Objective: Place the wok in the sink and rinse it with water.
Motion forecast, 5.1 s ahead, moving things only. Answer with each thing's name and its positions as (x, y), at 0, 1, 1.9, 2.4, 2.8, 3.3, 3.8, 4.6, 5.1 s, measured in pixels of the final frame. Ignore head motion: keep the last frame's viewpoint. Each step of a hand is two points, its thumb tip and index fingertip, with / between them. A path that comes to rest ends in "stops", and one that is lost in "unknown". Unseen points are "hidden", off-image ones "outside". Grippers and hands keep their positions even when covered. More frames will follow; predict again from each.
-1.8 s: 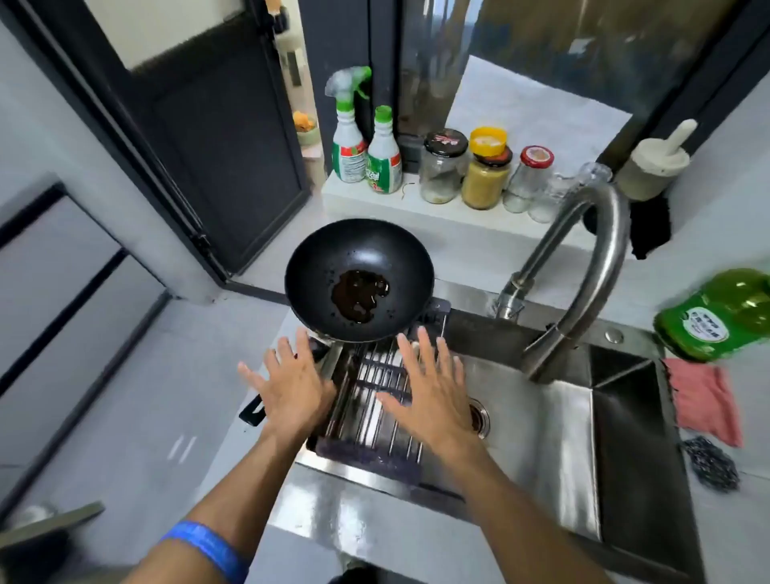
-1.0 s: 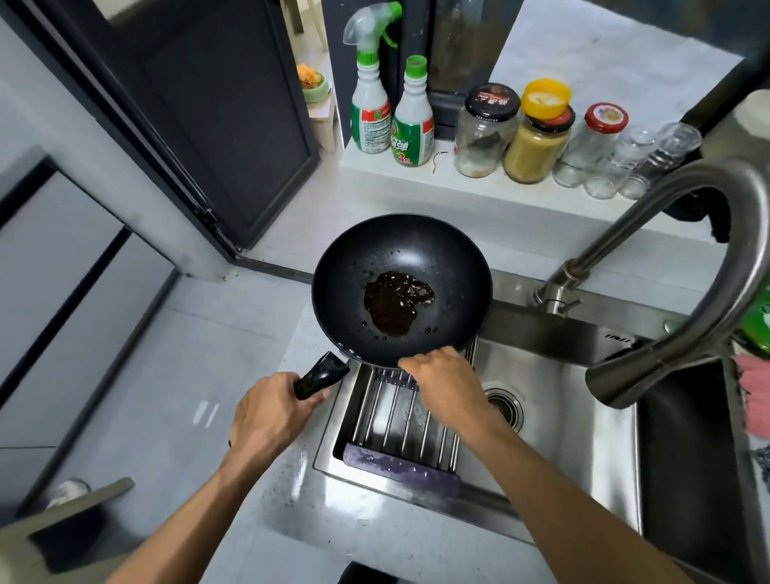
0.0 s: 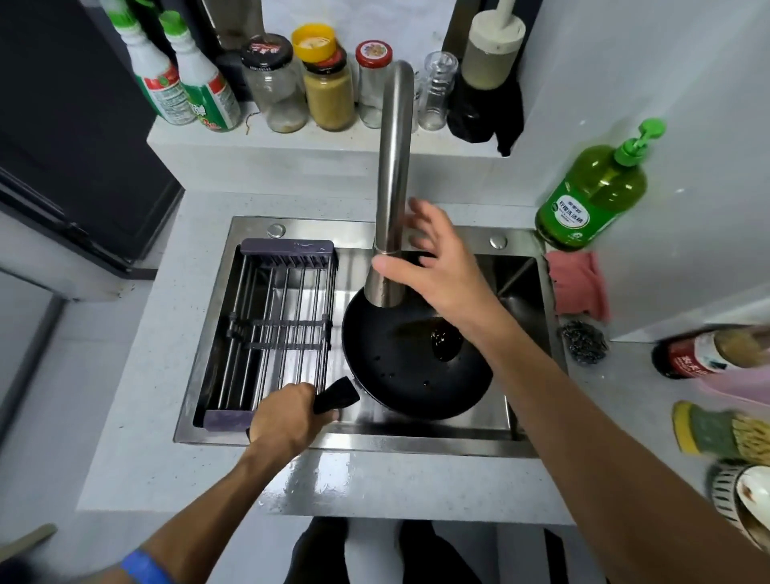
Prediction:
curved steel faucet spout: (398, 90) (471, 83) (468, 82) (473, 79) (477, 78) (472, 77) (465, 79) stops
pull-out faucet spray head: (386, 279) (497, 246) (492, 249) (447, 264) (446, 266) (439, 273) (440, 282) (443, 293) (433, 285)
left hand: (340, 409)/(314, 407) (354, 377)/(335, 369) (350, 311)/(350, 308) (306, 413)/(314, 386) (299, 418)/(312, 381) (305, 417)/(314, 384) stops
right hand: (372, 263)/(395, 215) (488, 232)/(487, 216) (484, 235)/(483, 220) (447, 256)/(445, 245) (444, 259)/(443, 250) (438, 263)/(438, 254) (426, 277)/(426, 266) (430, 291)/(429, 285) (421, 280)/(419, 273)

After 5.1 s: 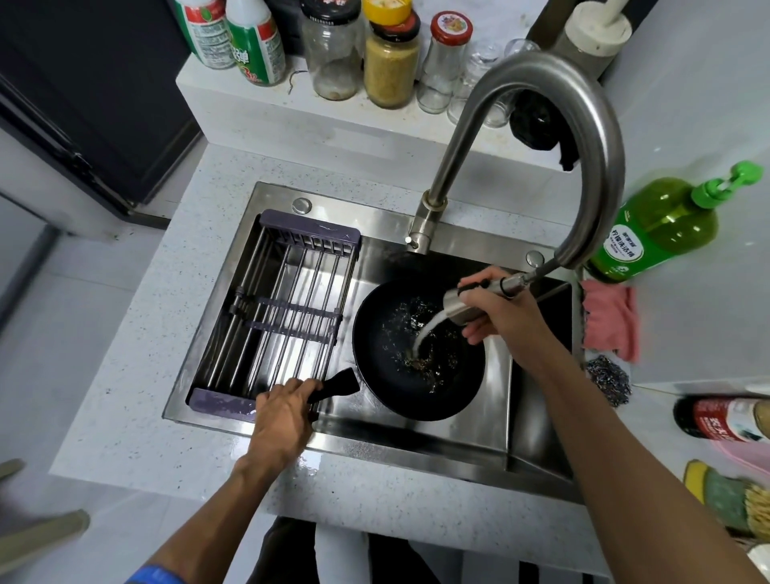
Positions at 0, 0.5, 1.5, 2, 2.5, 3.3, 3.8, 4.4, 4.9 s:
curved steel faucet spout: (563, 78) (564, 77) (563, 78) (535, 77) (538, 74) (544, 76) (563, 76) (548, 75) (539, 72)
pull-out faucet spray head: (472, 301) (494, 273) (505, 338) (423, 318) (460, 303) (457, 278) (513, 296) (457, 308) (499, 292)
right hand: (462, 294)/(461, 287) (490, 275)/(493, 265) (489, 331)/(500, 335) (418, 311)/(421, 307) (449, 301)/(453, 300) (447, 282)/(452, 270) (501, 300)/(505, 297) (450, 306)/(452, 300) (484, 278)/(496, 292)

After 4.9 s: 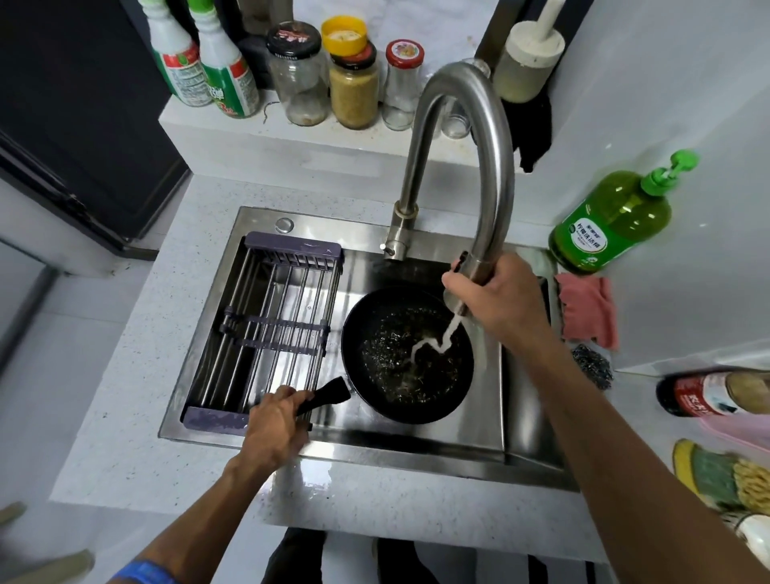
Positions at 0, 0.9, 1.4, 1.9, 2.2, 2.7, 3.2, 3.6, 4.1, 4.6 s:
black wok: (407, 354) (409, 351) (474, 366) (454, 363) (434, 357) (419, 351) (431, 359) (432, 363) (419, 365) (430, 369)
curved steel faucet spout: (474, 87) (477, 89) (477, 89) (477, 89) (477, 89) (477, 89) (475, 96) (466, 97) (495, 94) (490, 85)
pull-out faucet spray head: (464, 287) (464, 289) (464, 289) (464, 289) (464, 289) (464, 289) (452, 298) (403, 298) (492, 319) (484, 314)
left hand: (306, 424)/(316, 393) (333, 393)/(327, 377) (371, 441)/(376, 440) (389, 453)/(368, 450) (366, 437)/(334, 434) (343, 430)/(310, 421) (352, 431)/(322, 416) (357, 426)/(328, 409) (347, 433)/(321, 420) (359, 443)/(333, 439)
right hand: (447, 274)/(460, 286) (455, 401)/(451, 391) (526, 325)/(546, 327) (530, 357)/(537, 344) (447, 390)/(446, 353) (411, 381)/(421, 346) (445, 273)/(468, 291) (406, 294)/(409, 302) (478, 307)/(493, 327) (464, 309)/(479, 316)

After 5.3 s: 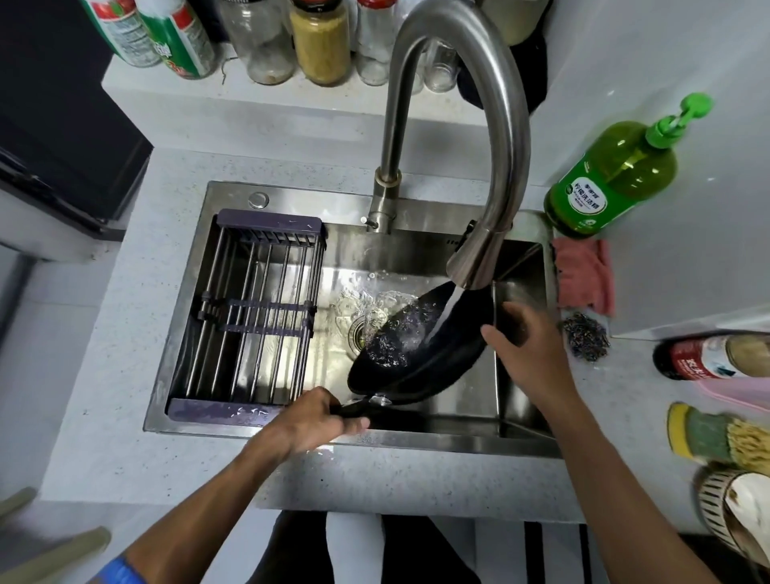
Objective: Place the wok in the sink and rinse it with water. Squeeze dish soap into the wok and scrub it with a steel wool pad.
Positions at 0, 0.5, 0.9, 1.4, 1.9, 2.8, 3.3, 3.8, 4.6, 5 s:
black wok: (423, 346) (437, 339) (409, 336) (394, 337) (440, 379) (465, 358) (561, 240) (597, 215) (585, 198) (573, 199)
left hand: (374, 421)/(345, 430) (374, 408)/(340, 407) (340, 392)/(311, 379) (320, 390)/(298, 385) (362, 402)/(344, 406) (373, 435)/(352, 420) (465, 315)/(425, 294) (502, 277)/(456, 253) (504, 267)/(460, 247) (496, 270)/(452, 252)
right hand: (478, 327)/(492, 309) (480, 343)/(471, 348) (335, 268)/(339, 239) (359, 238)/(355, 210) (489, 306)/(488, 276) (493, 292)/(475, 264) (694, 102)/(699, 85) (692, 88)/(676, 111) (674, 89)/(665, 103) (674, 92)/(668, 100)

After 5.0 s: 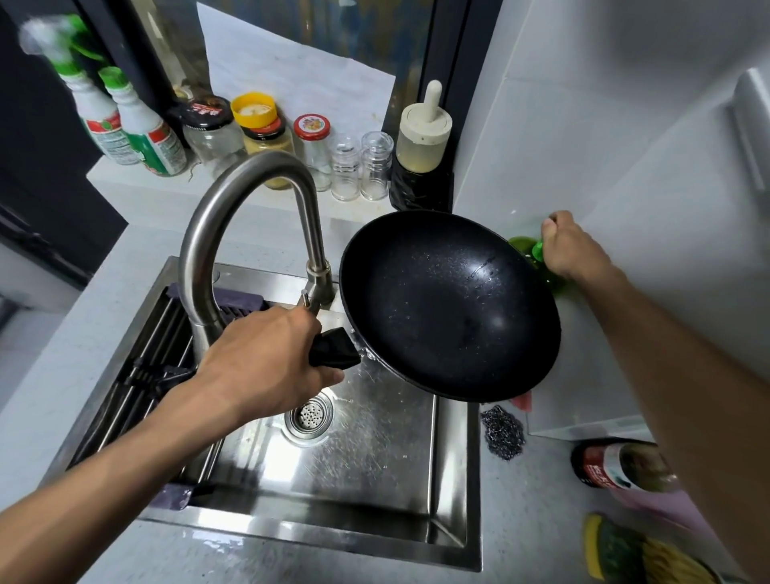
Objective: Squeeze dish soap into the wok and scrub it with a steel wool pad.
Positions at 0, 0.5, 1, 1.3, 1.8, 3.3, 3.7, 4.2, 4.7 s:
black wok: (449, 306) (451, 320) (380, 404) (346, 429) (349, 413) (355, 408) (358, 411) stops
curved steel faucet spout: (247, 172) (247, 172) (255, 172) (339, 181) (319, 250) stops
pull-out faucet spray head: (207, 337) (207, 337) (210, 342) (329, 360) (432, 324) stops
steel wool pad: (503, 432) (503, 432) (503, 432) (503, 432) (503, 432) (405, 455) (350, 411) (339, 421) (372, 411)
left hand: (348, 369)/(314, 349) (353, 390)/(319, 366) (273, 496)/(247, 482) (233, 503)/(215, 492) (272, 475)/(259, 463) (304, 286)/(308, 285) (282, 474)/(273, 451) (278, 467)/(273, 452) (273, 466)/(272, 451)
right hand: (548, 221)/(553, 225) (549, 222)/(558, 226) (173, 319)/(203, 268) (301, 311)/(301, 298) (460, 375)/(470, 369) (396, 465)/(398, 446) (342, 431)/(361, 412) (322, 434)/(336, 410) (341, 427)/(360, 408)

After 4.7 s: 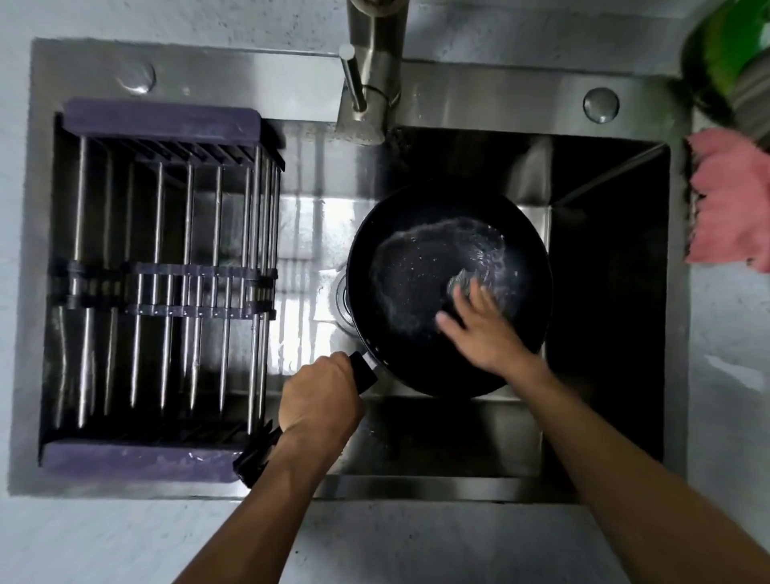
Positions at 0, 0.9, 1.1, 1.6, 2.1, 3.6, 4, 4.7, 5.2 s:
black wok: (448, 291) (448, 290) (451, 289) (471, 292) (457, 291) (419, 295) (419, 295) (443, 292) (442, 292)
steel faucet lever: (353, 79) (353, 79) (353, 79) (353, 79) (353, 79) (352, 83) (341, 121) (328, 81) (328, 81)
steel wool pad: (469, 290) (467, 301) (430, 255) (454, 288) (445, 286) (468, 296) (477, 294) (453, 271) (418, 309)
left hand: (346, 387)/(339, 365) (348, 387)/(340, 366) (351, 387)/(342, 365) (376, 382)/(356, 358) (356, 377)/(334, 348) (373, 65)/(365, 102) (349, 98)/(348, 109) (348, 367)/(331, 323) (352, 366)/(325, 334)
right hand: (425, 316)/(443, 284) (416, 325)/(422, 296) (416, 295)/(423, 266) (439, 315)/(440, 286) (330, 249)/(345, 226) (446, 332)/(449, 291) (455, 340)/(463, 296) (434, 307)/(446, 272) (386, 337)/(388, 300)

